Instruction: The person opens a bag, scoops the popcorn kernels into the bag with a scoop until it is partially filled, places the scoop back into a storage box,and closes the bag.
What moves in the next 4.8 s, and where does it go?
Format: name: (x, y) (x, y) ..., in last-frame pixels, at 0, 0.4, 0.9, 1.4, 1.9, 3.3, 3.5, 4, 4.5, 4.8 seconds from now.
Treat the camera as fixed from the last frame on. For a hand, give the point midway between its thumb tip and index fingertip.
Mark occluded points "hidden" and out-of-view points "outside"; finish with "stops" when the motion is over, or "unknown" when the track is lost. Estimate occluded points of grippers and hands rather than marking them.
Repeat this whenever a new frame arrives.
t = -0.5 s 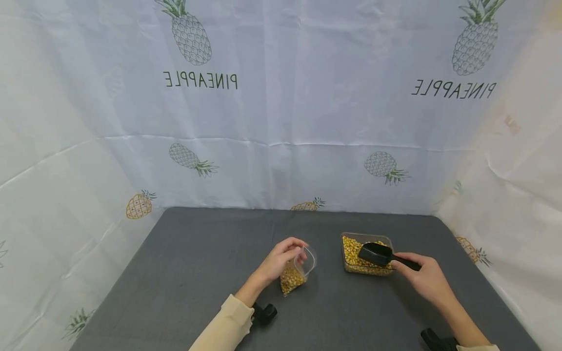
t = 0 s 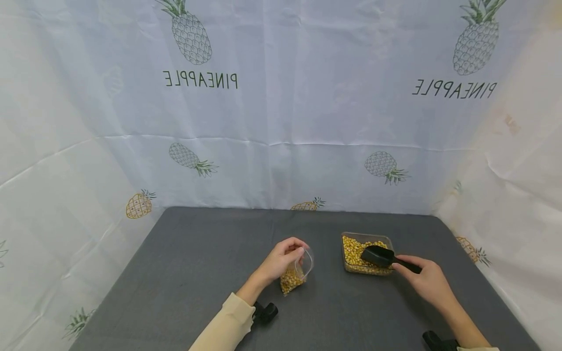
clear zip bag with kernels: (295, 272) (295, 272) (294, 272) (293, 271) (295, 269) (303, 267) stops
left hand: (306, 252) (305, 253) (303, 252) (300, 249) (297, 247) (296, 247) (296, 249) (294, 252) stops
right hand: (398, 264) (401, 266) (396, 263) (367, 266) (342, 270) (324, 259) (327, 256) (327, 254) (325, 257) (324, 258)

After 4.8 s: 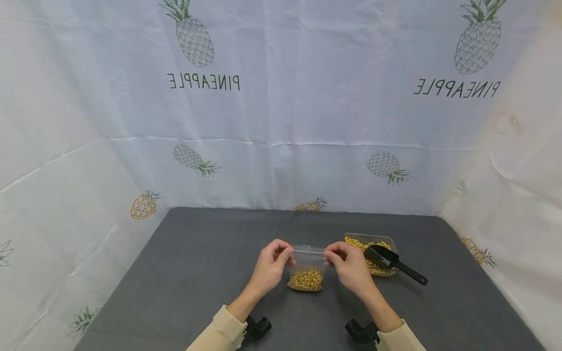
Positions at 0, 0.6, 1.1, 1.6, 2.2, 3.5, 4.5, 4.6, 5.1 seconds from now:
left hand: (293, 255) (294, 255) (301, 257) (302, 258) (301, 259) (306, 263) (308, 266) (308, 265) (300, 260)
right hand: (326, 258) (324, 256) (319, 259) (320, 261) (315, 262) (317, 263) (317, 265) (318, 265) (323, 262)

